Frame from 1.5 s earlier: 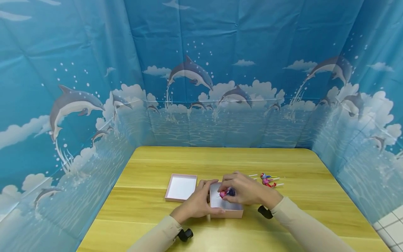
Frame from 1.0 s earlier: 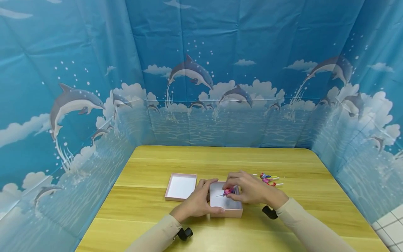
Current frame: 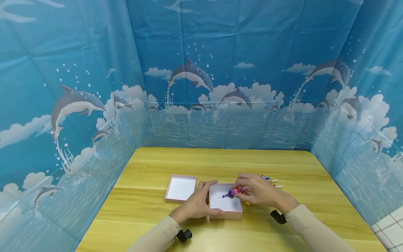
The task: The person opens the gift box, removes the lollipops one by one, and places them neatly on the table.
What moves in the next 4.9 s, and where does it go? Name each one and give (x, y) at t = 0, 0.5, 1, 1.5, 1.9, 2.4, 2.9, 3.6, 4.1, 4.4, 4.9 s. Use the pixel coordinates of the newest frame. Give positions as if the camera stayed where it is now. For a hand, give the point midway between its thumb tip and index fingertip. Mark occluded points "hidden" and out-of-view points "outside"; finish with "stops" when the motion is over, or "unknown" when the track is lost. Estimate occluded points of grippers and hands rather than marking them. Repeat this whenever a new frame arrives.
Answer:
pink lollipop: (236, 191) (239, 190) (243, 190) (247, 190) (251, 190) (258, 190) (265, 190) (271, 194) stops
right hand: (240, 193) (243, 193) (246, 192) (250, 192) (254, 191) (261, 190) (268, 191) (273, 195) stops

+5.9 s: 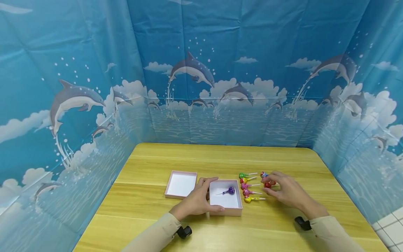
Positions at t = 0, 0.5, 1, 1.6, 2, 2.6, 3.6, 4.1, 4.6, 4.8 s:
purple lollipop: (230, 190) (230, 190) (230, 190) (230, 190) (229, 192) (226, 196) (224, 200) (224, 201) (225, 199) (225, 198)
right hand: (268, 186) (256, 186) (242, 187) (233, 191) (232, 195) (228, 198) (230, 205) (230, 203) stops

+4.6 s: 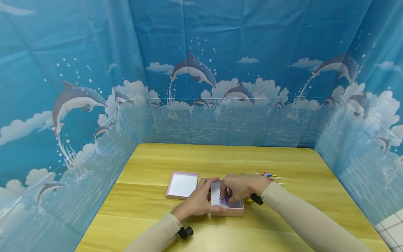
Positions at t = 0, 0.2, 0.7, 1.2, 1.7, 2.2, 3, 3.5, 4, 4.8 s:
purple lollipop: (227, 199) (227, 198) (226, 197) (225, 196) (225, 193) (226, 193) (230, 192) (235, 189) (244, 187) (267, 190)
right hand: (232, 202) (233, 201) (232, 200) (231, 198) (232, 195) (232, 196) (235, 194) (239, 192) (248, 189) (271, 192)

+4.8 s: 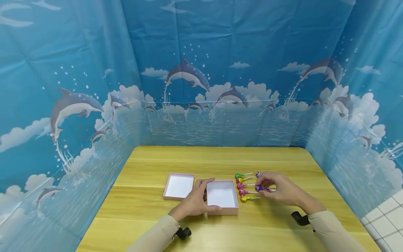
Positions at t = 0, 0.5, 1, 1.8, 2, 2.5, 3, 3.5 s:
purple lollipop: (259, 188) (269, 190) (269, 196) (267, 197) stops
right hand: (263, 190) (274, 191) (273, 197) (272, 198) (272, 198) (272, 197) (271, 194) (268, 193)

